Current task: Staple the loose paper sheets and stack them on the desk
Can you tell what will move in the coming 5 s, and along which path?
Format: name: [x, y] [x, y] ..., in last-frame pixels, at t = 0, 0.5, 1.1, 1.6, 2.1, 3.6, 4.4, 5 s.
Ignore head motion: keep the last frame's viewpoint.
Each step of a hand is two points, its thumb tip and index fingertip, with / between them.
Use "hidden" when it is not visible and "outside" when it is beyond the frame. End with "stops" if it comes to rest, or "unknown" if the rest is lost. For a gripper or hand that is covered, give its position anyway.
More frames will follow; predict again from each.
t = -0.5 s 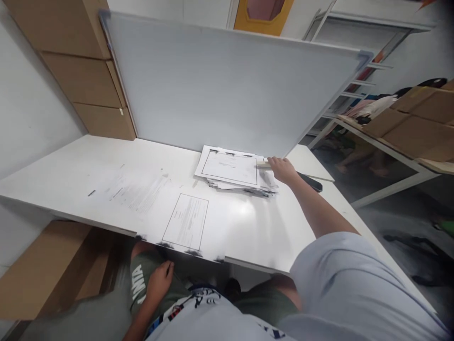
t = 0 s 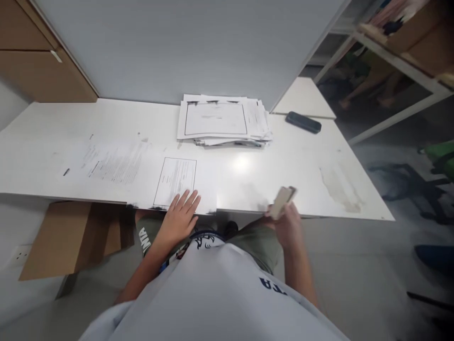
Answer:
cream stapler: [282, 202] [230, 234] [247, 245] [243, 244] [239, 243] [260, 234] [208, 232] [214, 238]
sheet with small bordered text box: [176, 184] [188, 186] [209, 193] [214, 198] [214, 198] [223, 115] stops
printed text sheet: [110, 161] [110, 161] [110, 161] [110, 161] [110, 161] [110, 161] [176, 183] [179, 192]
left hand: [194, 217]/[200, 201] [195, 214]/[209, 205] [212, 225]/[222, 227] [212, 232]/[225, 235] [208, 228]/[224, 221] [204, 142]/[197, 125] [182, 218]/[197, 212] [188, 229]/[202, 225]
right hand: [277, 208]/[263, 205] [233, 226]/[226, 230] [245, 235]/[237, 244] [240, 236]/[233, 242] [236, 236]/[235, 238] [261, 222]/[253, 227] [201, 226]/[202, 231] [211, 230]/[207, 234]

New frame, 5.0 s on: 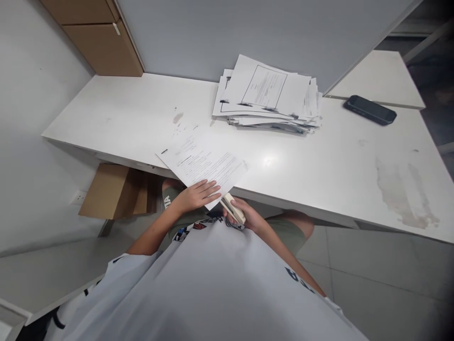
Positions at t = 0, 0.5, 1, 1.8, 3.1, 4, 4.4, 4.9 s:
cream stapler: [233, 208] [238, 212] [236, 214] [243, 207] [256, 197] [348, 162] [344, 156] [342, 155]
printed text sheet: [204, 166] [209, 167] [209, 170] [212, 165] [229, 157] [291, 75] [281, 78] [280, 76]
left hand: [208, 197]/[221, 196] [209, 201]/[219, 201] [205, 202]/[222, 204] [209, 195]/[225, 199] [213, 182]/[239, 182] [281, 112]/[303, 101] [287, 114]/[291, 95] [286, 114]/[294, 96]
right hand: [231, 200]/[225, 204] [233, 203]/[226, 207] [231, 204]/[226, 209] [237, 196]/[230, 203] [249, 187]/[241, 189] [348, 156]/[337, 156] [336, 153]/[332, 153] [333, 151]/[330, 152]

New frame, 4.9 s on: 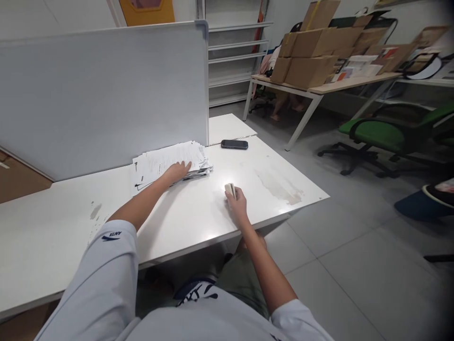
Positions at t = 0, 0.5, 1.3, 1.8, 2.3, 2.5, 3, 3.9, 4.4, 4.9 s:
cream stapler: [231, 193] [231, 193] [237, 201] [235, 202] [216, 219] [223, 209] [238, 204] [240, 200] stops
sheet with small bordered text box: hidden hidden hidden hidden hidden hidden hidden [139, 240] [156, 239] hidden
printed text sheet: [169, 161] [148, 190] [99, 256] [87, 255] [99, 253] [114, 248] [161, 249] [186, 236] [204, 230] [184, 232]
bundle of loose papers: [170, 170] [146, 199] [88, 270] [68, 272] [84, 269] [92, 268] [44, 273] stops
right hand: [226, 191]/[229, 190] [226, 191]/[229, 190] [232, 198]/[235, 196] [229, 202]/[234, 200] [209, 223]/[216, 216] [217, 216]/[220, 207] [234, 202]/[234, 191] [188, 260]/[173, 258] [211, 260]/[194, 253] [184, 267]/[171, 259]

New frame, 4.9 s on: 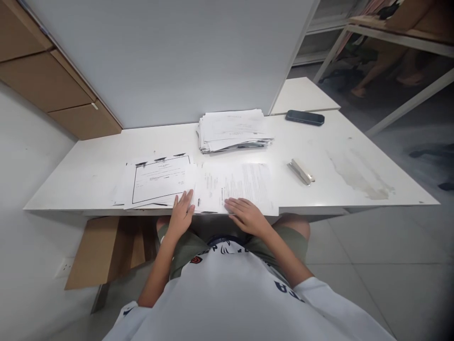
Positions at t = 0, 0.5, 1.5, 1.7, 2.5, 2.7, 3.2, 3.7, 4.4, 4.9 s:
cream stapler: [302, 171] [302, 171] [309, 181] [297, 223] [270, 223] [269, 221] [271, 223] [271, 225] [273, 219] [298, 221]
printed text sheet: [236, 188] [226, 184] [228, 183] [229, 182] [225, 186] [225, 186] [225, 188] [228, 187] [233, 183] [240, 110]
left hand: [193, 204]/[194, 190] [208, 215]/[215, 201] [242, 206]/[261, 198] [244, 205]/[262, 197] [250, 211]/[263, 199] [252, 211]/[263, 200] [254, 216]/[264, 206] unknown
right hand: [231, 215]/[222, 206] [244, 205]/[234, 197] [299, 177]/[301, 172] [298, 213]/[289, 210] [270, 218]/[266, 217] [268, 216]/[264, 215] [272, 214]/[264, 214] [271, 215]/[268, 216] [276, 210]/[267, 208] [302, 212]/[293, 209]

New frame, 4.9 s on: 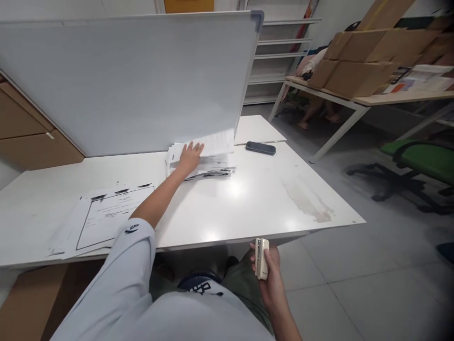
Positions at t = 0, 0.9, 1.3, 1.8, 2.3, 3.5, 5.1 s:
cream stapler: [262, 259] [262, 267] [248, 268] [216, 280] [224, 277] [246, 272] [229, 270]
certificate sheet with large black border: [112, 217] [112, 217] [116, 226] [140, 236] [181, 230] [197, 215] [192, 223]
printed text sheet: [203, 148] [201, 158] [200, 162] stops
left hand: [194, 156]/[201, 145] [208, 172]/[205, 159] [155, 231]/[143, 211] [159, 261]/[175, 240] [209, 253]/[211, 233] [219, 243]/[230, 229] [220, 249]/[229, 237]
right hand: [264, 249]/[258, 244] [262, 256]/[258, 252] [247, 258]/[244, 258] [212, 272]/[215, 267] [224, 266]/[218, 261] [243, 256]/[236, 258] [226, 253]/[214, 263]

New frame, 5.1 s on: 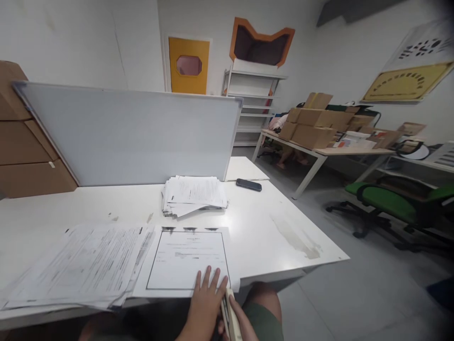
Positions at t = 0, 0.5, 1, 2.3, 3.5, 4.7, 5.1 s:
cream stapler: [231, 316] [235, 320] [238, 317] [278, 268] [149, 245] [188, 261] [214, 261]
certificate sheet with large black border: [189, 260] [193, 259] [200, 256] [212, 178] [200, 191] stops
printed form sheet: [87, 262] [87, 262] [87, 262] [87, 262] [87, 262] [153, 237] [181, 232]
left hand: [218, 293]/[228, 277] [221, 296]/[225, 281] [223, 298]/[227, 281] [200, 188]/[214, 174] [160, 249]/[154, 252] [190, 263]/[176, 256] [216, 275]/[219, 273]
right hand: [227, 294]/[214, 309] [231, 291]/[226, 306] [235, 294]/[227, 301] [279, 254]/[269, 251] [232, 183]/[229, 184] [243, 191]/[242, 191] [227, 279]/[221, 252]

